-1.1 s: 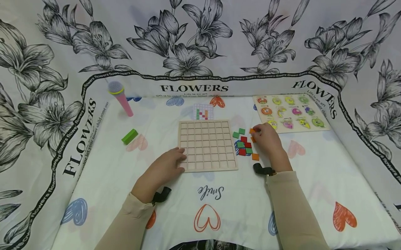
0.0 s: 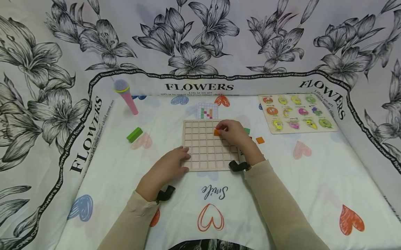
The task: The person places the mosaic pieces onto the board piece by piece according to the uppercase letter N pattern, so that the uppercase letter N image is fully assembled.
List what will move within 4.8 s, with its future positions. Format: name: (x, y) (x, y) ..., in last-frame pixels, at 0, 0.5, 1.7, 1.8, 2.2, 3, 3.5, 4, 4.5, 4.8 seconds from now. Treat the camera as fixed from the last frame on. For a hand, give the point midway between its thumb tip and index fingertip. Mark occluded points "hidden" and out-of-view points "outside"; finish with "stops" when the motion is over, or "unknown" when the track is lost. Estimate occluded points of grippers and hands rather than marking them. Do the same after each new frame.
orange square tile: (251, 138) (251, 138) (261, 140) (260, 140) (261, 137) (217, 140) stops
orange square tile: (260, 140) (260, 140) (260, 140) (260, 140) (260, 140) (260, 140) (260, 140) (260, 140) (260, 140) (262, 159)
right hand: (213, 131) (213, 134) (256, 140) (257, 140) (257, 137) (214, 138) (214, 140) (214, 141) (249, 141) (256, 156)

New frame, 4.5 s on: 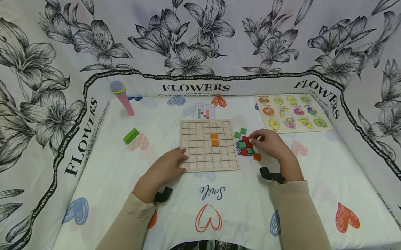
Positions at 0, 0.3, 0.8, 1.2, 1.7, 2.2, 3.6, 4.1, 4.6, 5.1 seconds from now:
orange square tile: (257, 157) (257, 158) (261, 154) (235, 146) (215, 147) stops
red square tile: (249, 145) (249, 145) (249, 145) (249, 145) (249, 145) (249, 145) (250, 144) (223, 147) (216, 153) (215, 157)
right hand: (245, 141) (253, 156) (255, 155) (232, 143) (211, 146) (211, 149) (245, 145) (221, 146) (212, 153) (211, 156)

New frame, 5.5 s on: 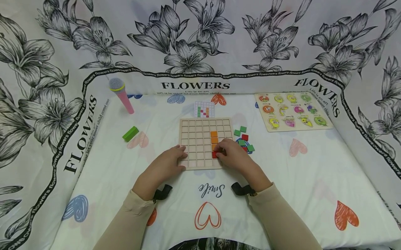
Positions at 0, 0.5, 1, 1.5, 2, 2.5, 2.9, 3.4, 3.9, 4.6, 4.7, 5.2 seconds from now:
red square tile: (245, 138) (245, 138) (246, 137) (231, 134) (206, 152) (207, 145) stops
right hand: (211, 154) (247, 135) (243, 138) (229, 135) (202, 152) (203, 144) (202, 147) (202, 148) (202, 149) (239, 149) stops

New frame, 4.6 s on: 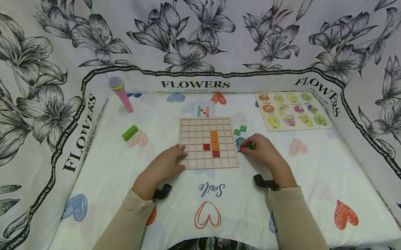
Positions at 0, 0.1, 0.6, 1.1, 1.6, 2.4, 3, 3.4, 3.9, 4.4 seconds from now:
red square tile: (243, 149) (243, 149) (242, 147) (203, 139) (199, 140) stops
green square tile: (251, 147) (251, 147) (251, 147) (251, 147) (251, 147) (251, 147) (250, 146) (251, 146) (241, 135) (194, 131)
right hand: (239, 149) (239, 150) (237, 148) (199, 137) (194, 138) (198, 139) (244, 145) (246, 147) (235, 135) (190, 128)

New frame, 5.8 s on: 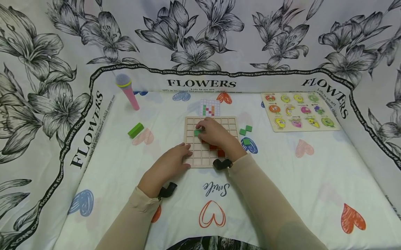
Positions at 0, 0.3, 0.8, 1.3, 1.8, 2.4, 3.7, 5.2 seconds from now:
green square tile: (249, 128) (249, 128) (249, 128) (251, 128) (210, 130) (196, 138) stops
green square tile: (247, 142) (247, 142) (247, 142) (247, 142) (247, 142) (247, 142) hidden (196, 143)
right hand: (193, 133) (217, 121) (247, 127) (247, 127) (206, 129) (190, 137) (227, 131) (192, 142)

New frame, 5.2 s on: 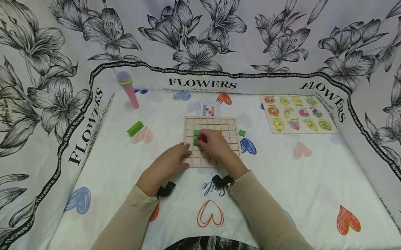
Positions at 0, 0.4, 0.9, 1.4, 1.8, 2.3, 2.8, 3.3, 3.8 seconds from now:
green square tile: (242, 133) (242, 133) (242, 133) (242, 133) (242, 133) (244, 132) (216, 136) (197, 150) (197, 153)
right hand: (192, 141) (192, 145) (193, 146) (227, 129) (243, 131) (240, 133) (214, 135) (192, 149) (192, 153)

